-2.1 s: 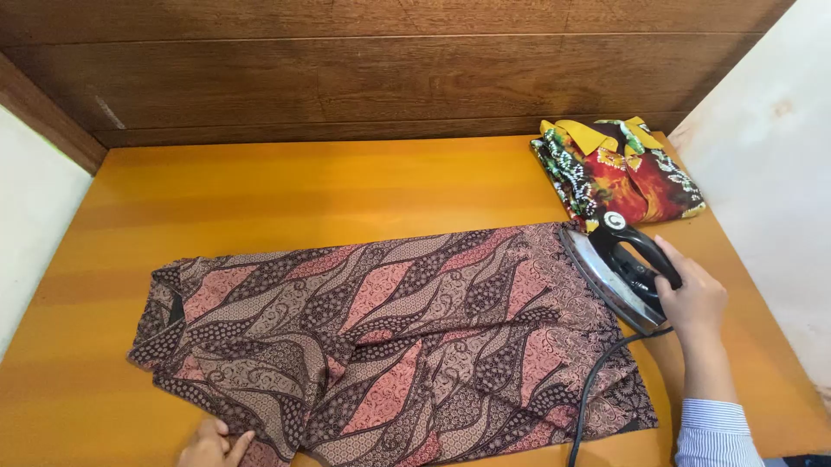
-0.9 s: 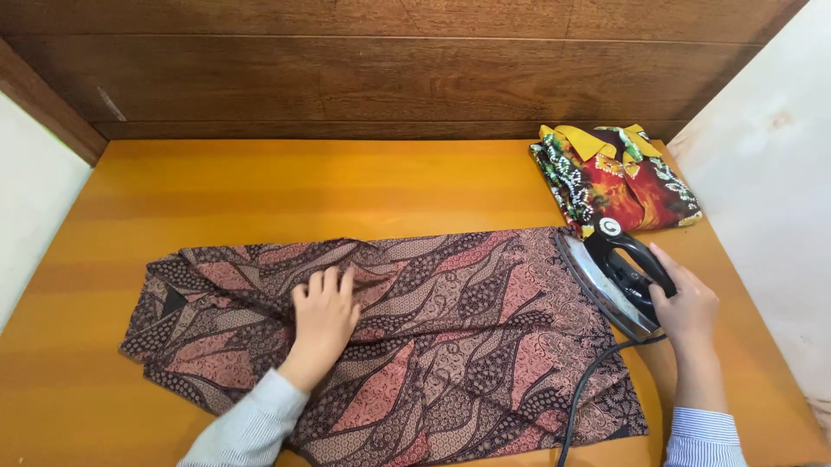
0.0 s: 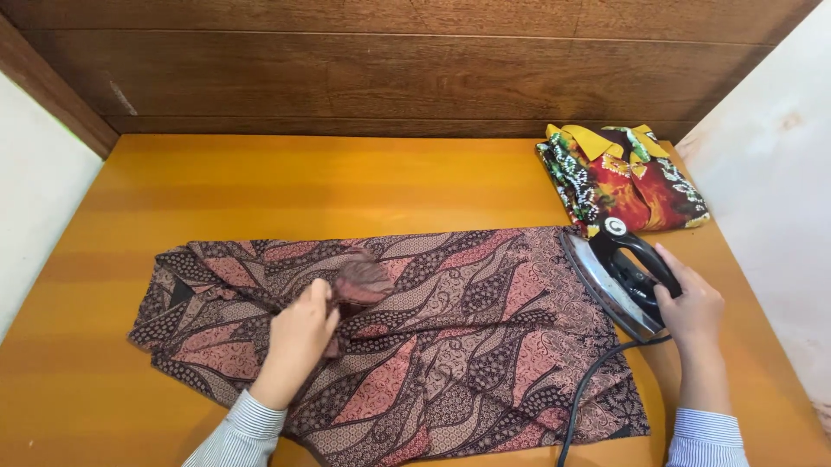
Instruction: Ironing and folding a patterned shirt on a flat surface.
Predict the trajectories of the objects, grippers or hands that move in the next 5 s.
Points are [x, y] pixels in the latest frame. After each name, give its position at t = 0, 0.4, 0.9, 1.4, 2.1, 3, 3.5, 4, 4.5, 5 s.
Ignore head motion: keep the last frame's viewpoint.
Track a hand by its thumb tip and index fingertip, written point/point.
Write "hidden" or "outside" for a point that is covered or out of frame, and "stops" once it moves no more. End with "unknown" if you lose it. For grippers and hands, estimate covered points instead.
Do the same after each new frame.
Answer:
black and silver electric iron: [619, 280] [620, 282] [620, 282] [615, 290] [518, 245] [328, 273] [298, 287] [473, 307] [387, 311] [444, 290]
left hand: [331, 306]/[328, 304] [391, 280]/[401, 269] [380, 272]/[378, 273] [415, 309]/[412, 274] [295, 259]/[282, 236] [216, 268]/[204, 252] [218, 267]/[208, 252] [220, 268]/[206, 251] [246, 272]/[245, 250] [260, 269]/[236, 252]
right hand: [663, 287]/[659, 245] [663, 288]/[658, 246] [665, 290]/[661, 247] [660, 298]/[656, 260] [528, 235]/[534, 214] [325, 262]/[319, 239] [290, 279]/[265, 255] [482, 306]/[451, 281] [384, 312]/[357, 287] [445, 287]/[423, 260]

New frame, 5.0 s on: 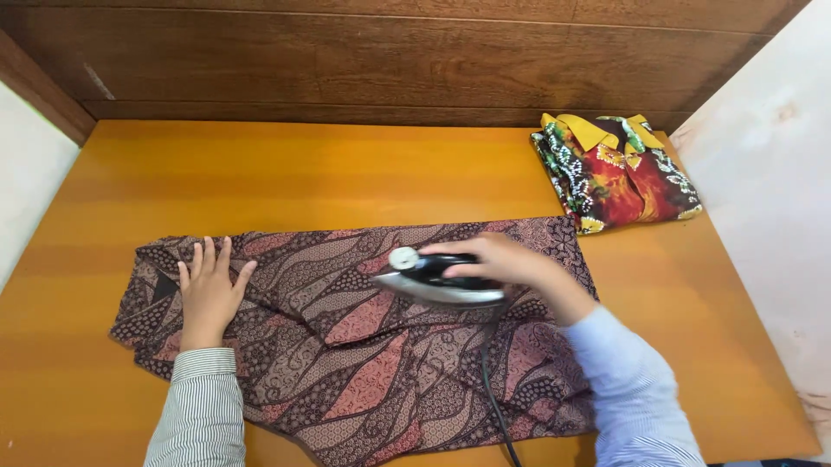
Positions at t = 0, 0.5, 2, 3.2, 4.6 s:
black and silver electric iron: [441, 279] [570, 258] [519, 255] [284, 274] [330, 280]
left hand: [254, 259]/[228, 241] [258, 259]/[228, 241] [251, 261]/[220, 237] [210, 263]/[210, 242] [224, 258]/[217, 239]
right hand: [442, 276]/[420, 249] [576, 247]/[562, 221] [534, 244]/[532, 219] [262, 262]/[249, 233] [309, 269]/[289, 243]

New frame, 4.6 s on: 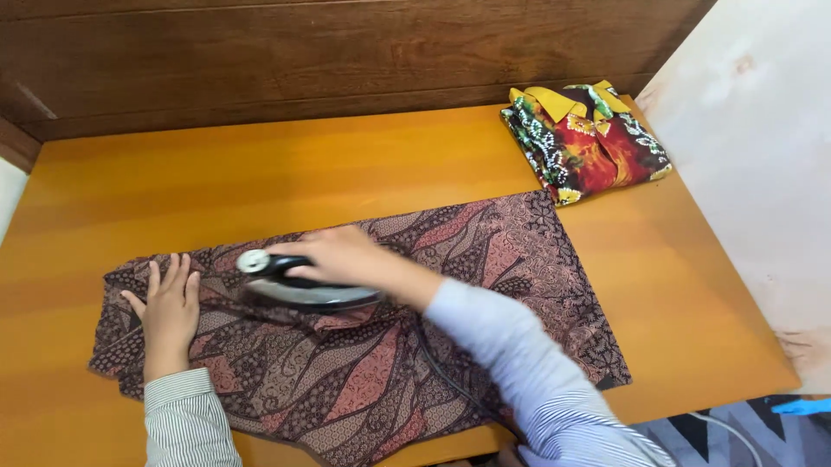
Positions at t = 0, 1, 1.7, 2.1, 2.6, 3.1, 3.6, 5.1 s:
brown and pink patterned batik shirt: [364, 327] [364, 327] [371, 328] [367, 320] [360, 300] [355, 276] [353, 272] [358, 295]
black and silver electric iron: [309, 283] [605, 247] [653, 242] stops
left hand: [196, 273]/[186, 255] [233, 317]/[206, 301] [287, 412]/[281, 385] [114, 449]/outside [82, 417]/[29, 424] [167, 253]/[149, 226] [177, 370]/[151, 374] [232, 303]/[203, 289]
right hand: [284, 274]/[261, 250] [617, 228]/[617, 197] [600, 247]/[608, 219] [478, 450]/[440, 385] [616, 345]/[569, 308] [553, 230]/[557, 211] [565, 243]/[570, 242] [537, 254]/[536, 245]

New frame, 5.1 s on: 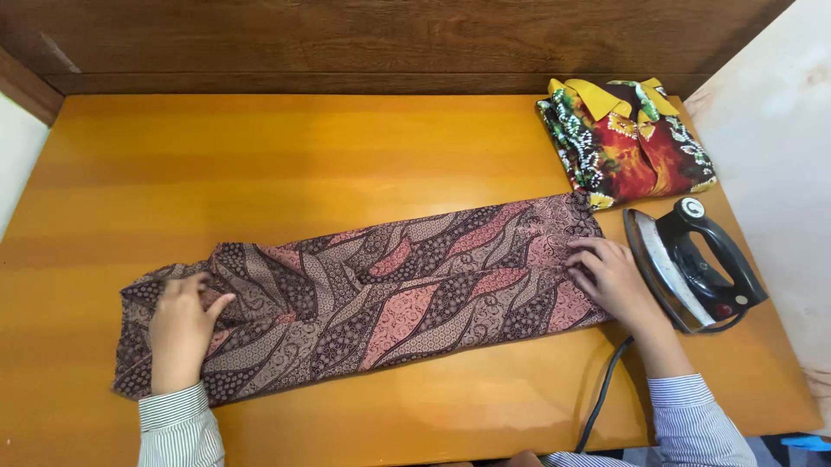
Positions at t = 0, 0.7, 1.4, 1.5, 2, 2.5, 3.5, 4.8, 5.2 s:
black and silver electric iron: [692, 266] [674, 268] [620, 275] [572, 285] [464, 294] [575, 284] [449, 294] [402, 316] [498, 309]
left hand: [233, 298]/[204, 279] [197, 362]/[183, 352] [172, 378]/[155, 372] [169, 365]/[155, 362] [256, 294]/[235, 264] [253, 294]/[231, 262] [202, 302]/[180, 308] [192, 315]/[164, 279] [186, 315]/[178, 283]
right hand: [571, 275]/[571, 265] [692, 224]/[718, 236] [675, 241]/[669, 238] [609, 248]/[613, 246] [472, 267]/[476, 269] [595, 249]/[600, 264] [452, 261]/[462, 273] [398, 315]/[373, 297] [508, 312]/[479, 289]

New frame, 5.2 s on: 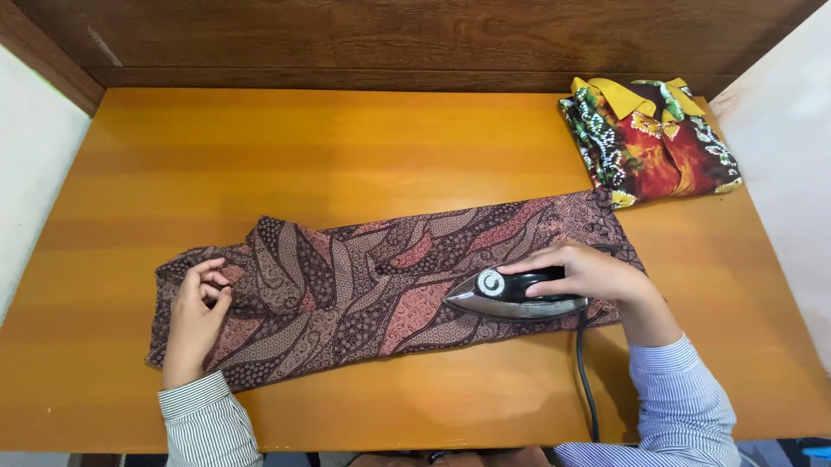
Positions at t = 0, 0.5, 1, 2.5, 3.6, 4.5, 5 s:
brown and pink patterned batik shirt: [400, 285] [400, 285] [400, 285] [408, 291] [444, 277] [428, 284] [428, 284]
black and silver electric iron: [517, 293] [392, 319] [447, 305] [756, 280] [756, 280] [712, 280] [797, 255]
left hand: [226, 292]/[219, 263] [227, 286]/[226, 264] [231, 290]/[237, 266] [235, 275]/[191, 259] [285, 235]/[252, 218] [218, 241]/[213, 230] [312, 272]/[276, 222]
right hand: [527, 296]/[500, 274] [384, 316]/[362, 296] [441, 303]/[420, 281] [615, 229]/[635, 232] [693, 226]/[718, 234] [739, 241]/[775, 255] outside

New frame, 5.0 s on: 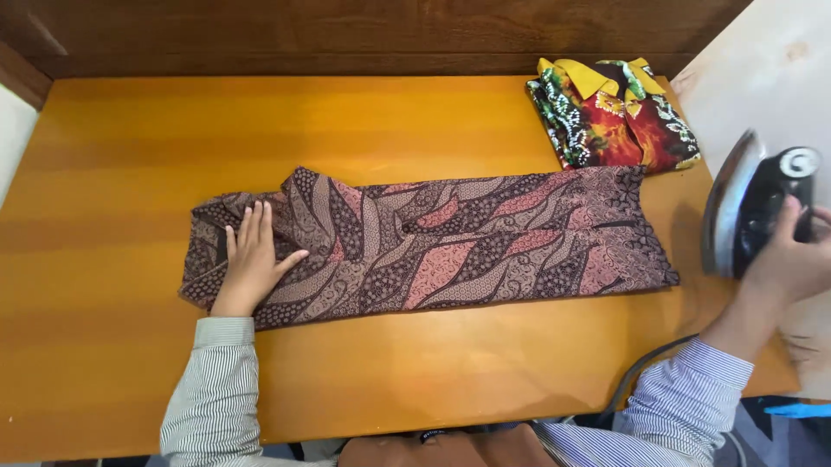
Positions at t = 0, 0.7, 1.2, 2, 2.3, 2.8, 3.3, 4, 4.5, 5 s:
black and silver electric iron: [756, 208] [528, 269] [435, 280] [414, 294] [444, 284] [299, 310] [425, 279] [534, 252] [478, 256] [554, 263]
left hand: [307, 252]/[266, 203] [272, 229]/[262, 218] [273, 227]/[255, 209] [270, 238]/[261, 218] [259, 237]/[250, 217] [246, 233]/[251, 214] [289, 246]/[280, 214] stops
right hand: [795, 196]/[807, 207] [540, 256]/[552, 241] [429, 265]/[441, 245] [407, 284]/[384, 270] [439, 265]/[416, 252] [289, 300]/[278, 295] [419, 269]/[401, 261] [540, 234]/[521, 216] [480, 249]/[476, 228] [569, 259]/[553, 238]

